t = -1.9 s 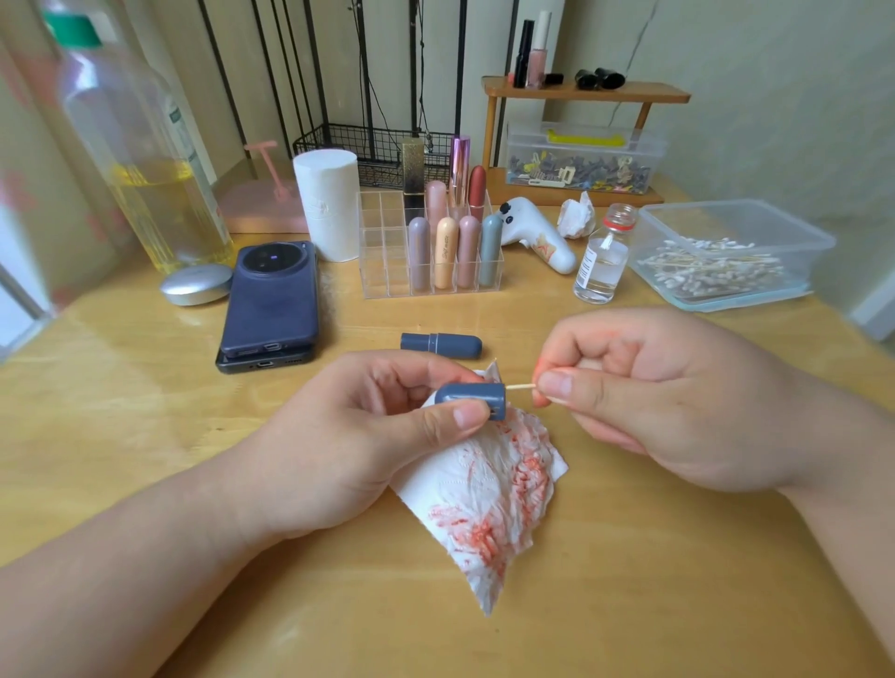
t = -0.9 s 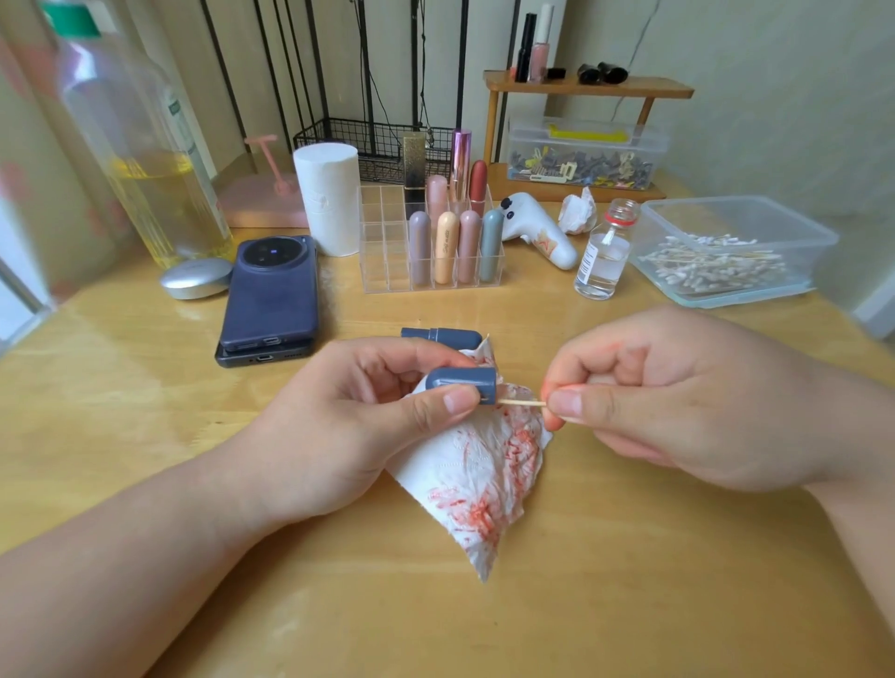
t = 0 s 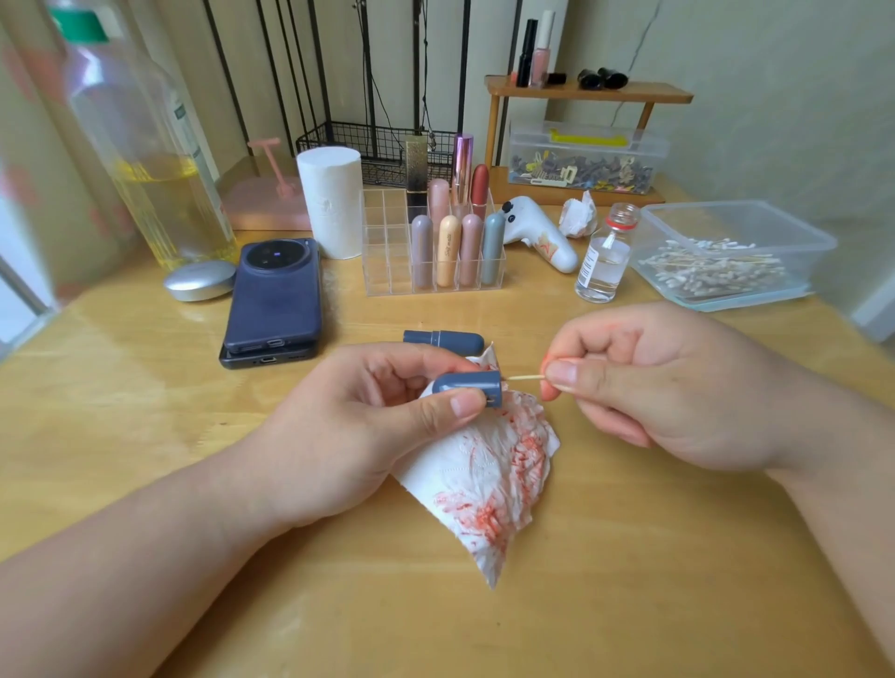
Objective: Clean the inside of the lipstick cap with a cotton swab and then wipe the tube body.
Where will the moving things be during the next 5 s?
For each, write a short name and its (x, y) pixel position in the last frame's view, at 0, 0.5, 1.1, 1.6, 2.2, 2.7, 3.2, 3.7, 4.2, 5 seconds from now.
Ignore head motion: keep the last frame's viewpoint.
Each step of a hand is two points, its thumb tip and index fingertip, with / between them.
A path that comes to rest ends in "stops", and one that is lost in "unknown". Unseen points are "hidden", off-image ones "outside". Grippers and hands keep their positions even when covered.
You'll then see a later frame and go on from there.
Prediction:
blue-grey lipstick cap: (468, 387) (468, 387) (473, 389) (475, 401) (477, 421) (457, 350) (465, 384) (465, 374) (461, 387) (437, 405)
wooden cotton swab: (530, 377) (577, 368) (684, 385) (673, 389) hidden hidden hidden hidden hidden (677, 389)
lipstick-stained white tissue: (482, 468) (484, 468) (510, 455) (519, 451) (555, 426) (552, 369) (531, 416) (534, 411) (514, 431) (502, 434)
left hand: (473, 397)/(495, 385) (479, 394)/(492, 389) (493, 423)/(489, 379) (498, 441)/(492, 391) (497, 476)/(501, 399) (470, 372)/(476, 359) (465, 382)/(463, 428) (469, 388)/(484, 377) (452, 350)/(455, 428) (466, 352)/(432, 431)
right hand: (543, 369)/(554, 402) (594, 375)/(601, 403) (684, 399)/(711, 415) (668, 401)/(692, 411) (521, 373)/(489, 374) (533, 327)/(537, 327) (495, 385)/(501, 429) (485, 413)/(499, 434) (483, 408)/(489, 443) (510, 421)/(532, 465)

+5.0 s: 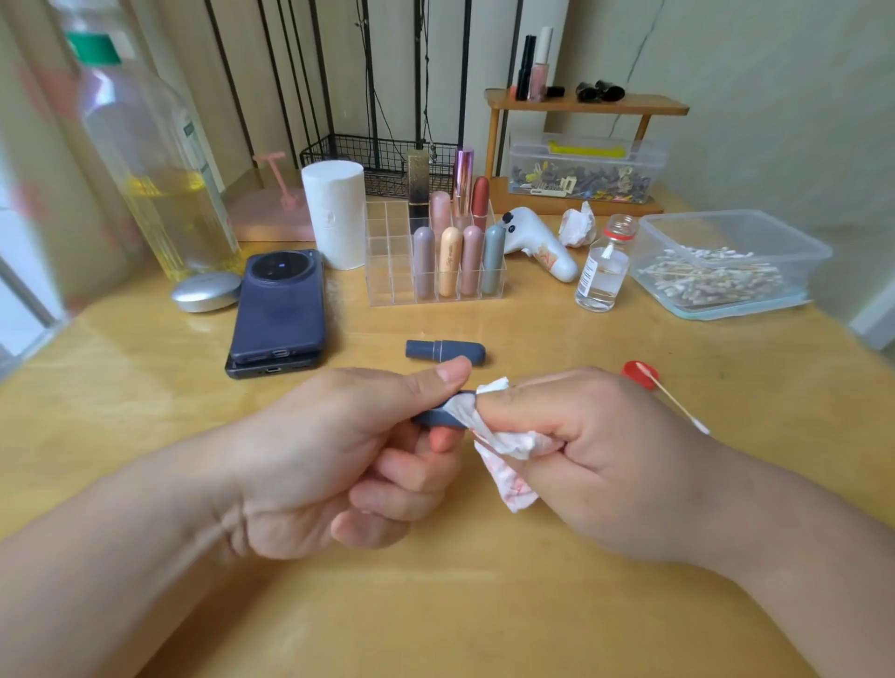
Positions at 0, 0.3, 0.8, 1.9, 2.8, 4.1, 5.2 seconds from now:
blue-grey lipstick cap: (441, 415) (451, 381) (456, 403) (456, 369) (436, 336) (351, 302) (407, 377)
blue-grey lipstick tube body: (446, 351) (446, 351) (446, 351) hidden hidden (442, 350) (510, 339)
lipstick-stained white tissue: (503, 443) (520, 423) (502, 431) (534, 417) (490, 426) (515, 497) (515, 497)
left hand: (468, 363)/(436, 440) (475, 391)/(452, 411) (467, 364)/(450, 439) (473, 382)/(466, 383) (427, 324)/(465, 349) (371, 302)/(339, 282) (435, 381)/(422, 376)
right hand: (512, 430)/(533, 474) (480, 424)/(487, 443) (488, 420)/(507, 463) (496, 401)/(487, 408) (503, 426)/(464, 407) (433, 354)/(449, 348) (492, 355)/(516, 356)

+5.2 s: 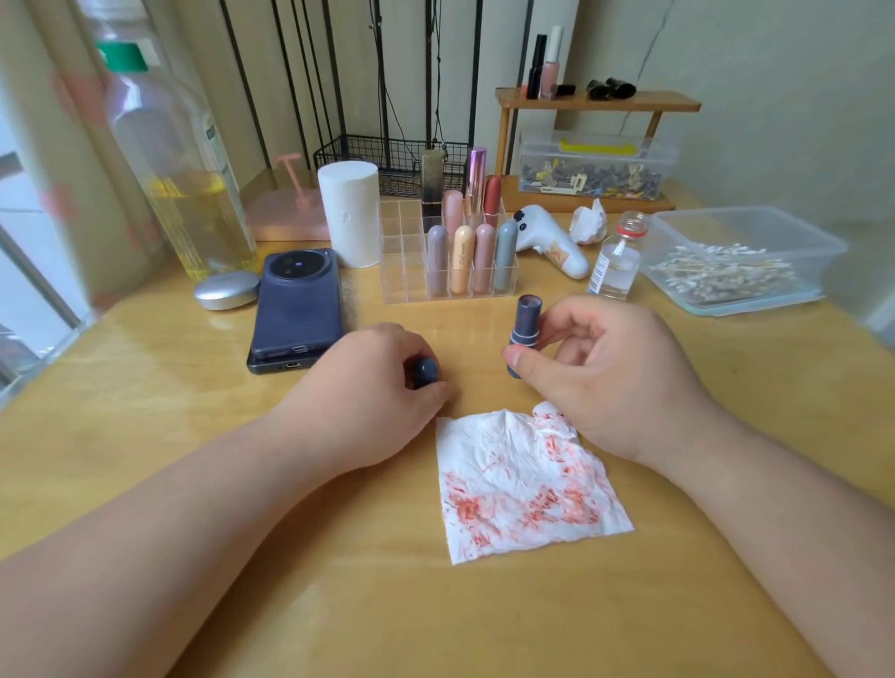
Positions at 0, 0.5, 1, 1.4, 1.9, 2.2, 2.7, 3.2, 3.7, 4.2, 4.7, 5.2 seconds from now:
blue-grey lipstick tube body: (524, 334) (506, 337) (503, 340) (478, 357) (494, 371) (503, 385) (517, 386) (508, 373) (512, 371) (526, 378) (526, 415) (530, 397)
lipstick-stained white tissue: (526, 482) (526, 482) (526, 482) (526, 482) (526, 482) (526, 482) (526, 482) (543, 501) (576, 407) (531, 416) (541, 424) (538, 425)
left hand: (450, 376)/(437, 370) (488, 368)/(444, 285) (493, 406)/(502, 340) (506, 381)/(500, 347) (518, 408)/(497, 390) (523, 422)/(502, 408) (533, 423)/(537, 407) (518, 389)/(567, 392) (526, 400)/(543, 395) (523, 421)/(548, 418) (543, 443)/(581, 478) (529, 445)/(552, 461)
right hand: (507, 349)/(531, 350) (492, 356)/(514, 356) (481, 366)/(499, 357) (484, 397)/(506, 379) (637, 359)/(703, 367) (662, 417)/(688, 408) (666, 395)/(702, 397) (536, 447)/(527, 425) (560, 377)/(524, 353) (524, 391)/(510, 373) (525, 394)/(505, 406) (532, 398)/(512, 398)

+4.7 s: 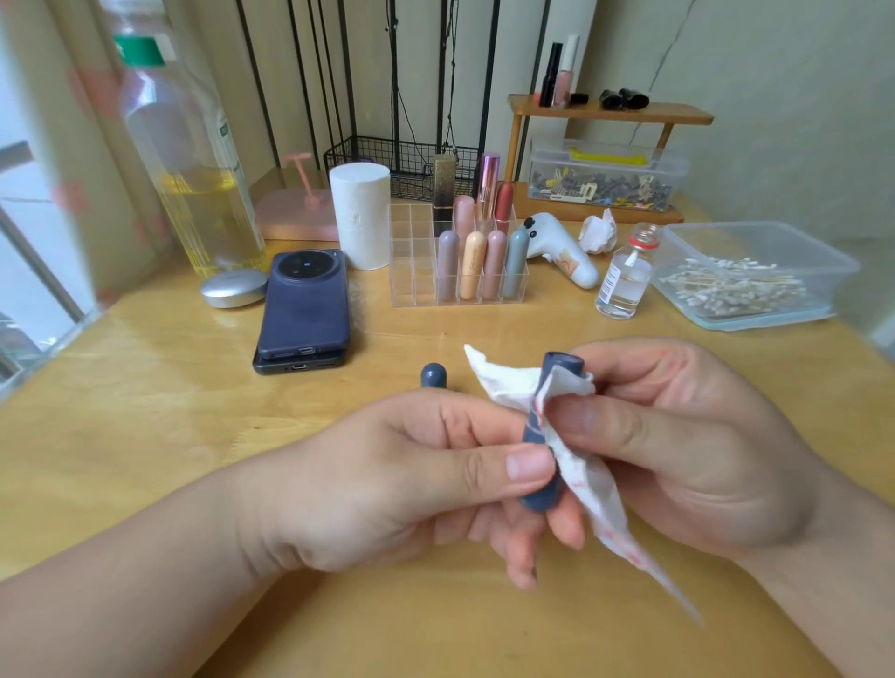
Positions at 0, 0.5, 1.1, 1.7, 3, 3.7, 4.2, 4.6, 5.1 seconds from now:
blue-grey lipstick tube body: (545, 431) (547, 411) (539, 419) (542, 388) (553, 384) (560, 411) (549, 417) (551, 406) (552, 391)
lipstick-stained white tissue: hidden (571, 448) (567, 448) (566, 416) (529, 426) (563, 453) (563, 458) (572, 445) (554, 437)
left hand: (563, 460)/(601, 498) (545, 461)/(567, 477) (544, 468)/(573, 493) (551, 435)/(558, 452) (569, 446)/(526, 440) (554, 471)/(523, 467) (567, 481)/(528, 456) (577, 485)/(528, 456) (560, 447)/(534, 450)
right hand: (548, 410)/(526, 422) (553, 414)/(531, 413) (542, 412)/(535, 434) (543, 371)/(557, 420) (554, 405)/(565, 407) (547, 454)/(555, 439) (553, 437)/(558, 436) (544, 416)/(553, 426) (546, 403)/(537, 416)

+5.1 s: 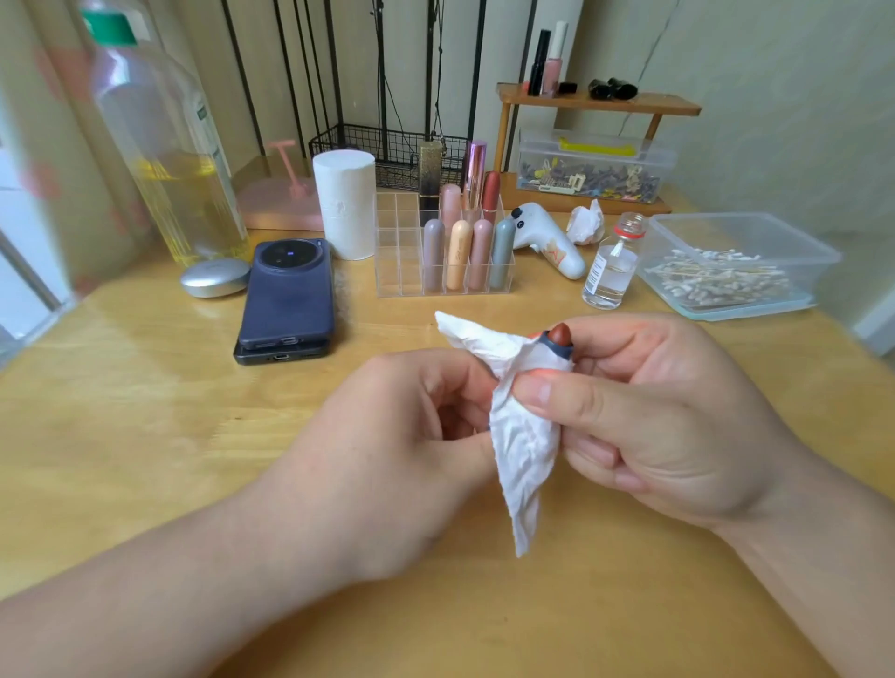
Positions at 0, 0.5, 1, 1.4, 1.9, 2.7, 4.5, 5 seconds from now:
blue-grey lipstick tube body: (531, 377) (538, 366) (519, 379) (530, 370) (530, 377) (517, 372) (531, 415) (517, 389)
lipstick-stained white tissue: (519, 415) (527, 391) (524, 397) (527, 394) (524, 415) (526, 410) (563, 421) (545, 404)
left hand: (539, 433)/(515, 437) (515, 406)/(540, 412) (536, 434)/(527, 414) (546, 419)/(543, 417) (517, 412)/(542, 421) (545, 438)/(483, 410) (568, 475)/(548, 485) (568, 485)/(501, 433)
right hand: (525, 389)/(516, 402) (560, 364)/(540, 375) (555, 373)/(506, 363) (531, 381)/(521, 378) (548, 380)/(524, 399) (527, 369)/(522, 399) (553, 384)/(508, 385) (536, 358)/(495, 361)

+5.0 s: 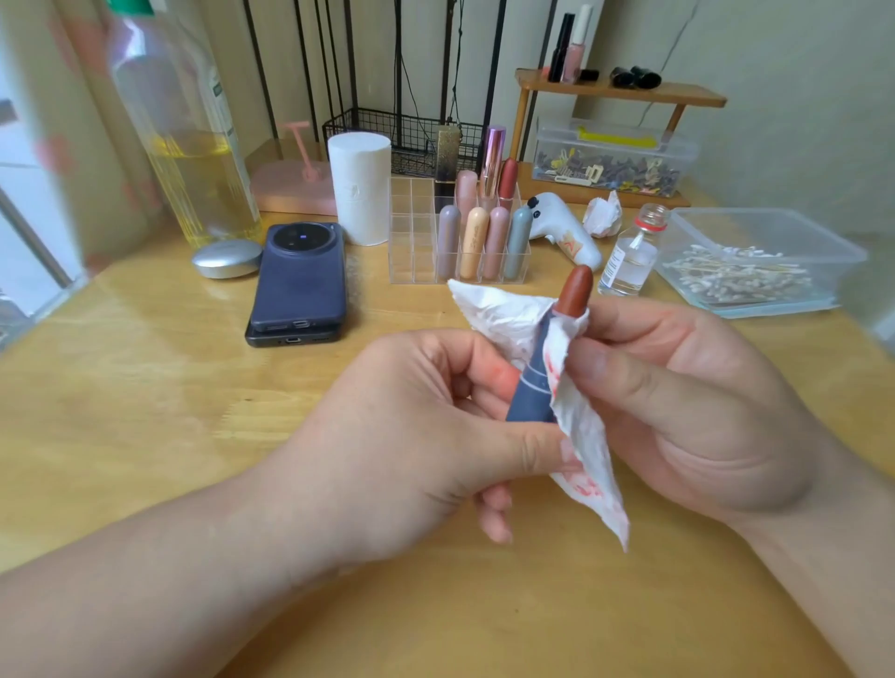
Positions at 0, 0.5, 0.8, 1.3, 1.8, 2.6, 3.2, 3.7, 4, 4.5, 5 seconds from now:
blue-grey lipstick tube body: (537, 377) (550, 382) (535, 370) (541, 370) (539, 375) (538, 370) (529, 377) (543, 376) (537, 412) (551, 363) (417, 228)
lipstick-stained white tissue: (568, 394) (566, 385) (547, 386) (539, 397) (530, 408) (527, 405) (521, 420) (534, 427) (569, 412) (643, 421) (535, 457)
left hand: (588, 477)/(519, 423) (577, 418)/(577, 444) (570, 444)/(502, 400) (554, 437)/(547, 424) (530, 442)/(516, 447) (548, 430)/(517, 419) (552, 423)/(519, 390) (542, 445)/(523, 446) (550, 438)/(569, 448) (560, 396)/(611, 390) (418, 244)/(475, 252)
right hand: (560, 345)/(515, 348) (572, 351)/(534, 366) (559, 348)/(525, 357) (543, 354)/(519, 361) (531, 367)/(512, 384) (537, 352)/(513, 361) (518, 380)/(510, 381) (536, 387)/(524, 392) (557, 363)/(540, 385) (642, 367)/(599, 364) (535, 410)/(512, 339)

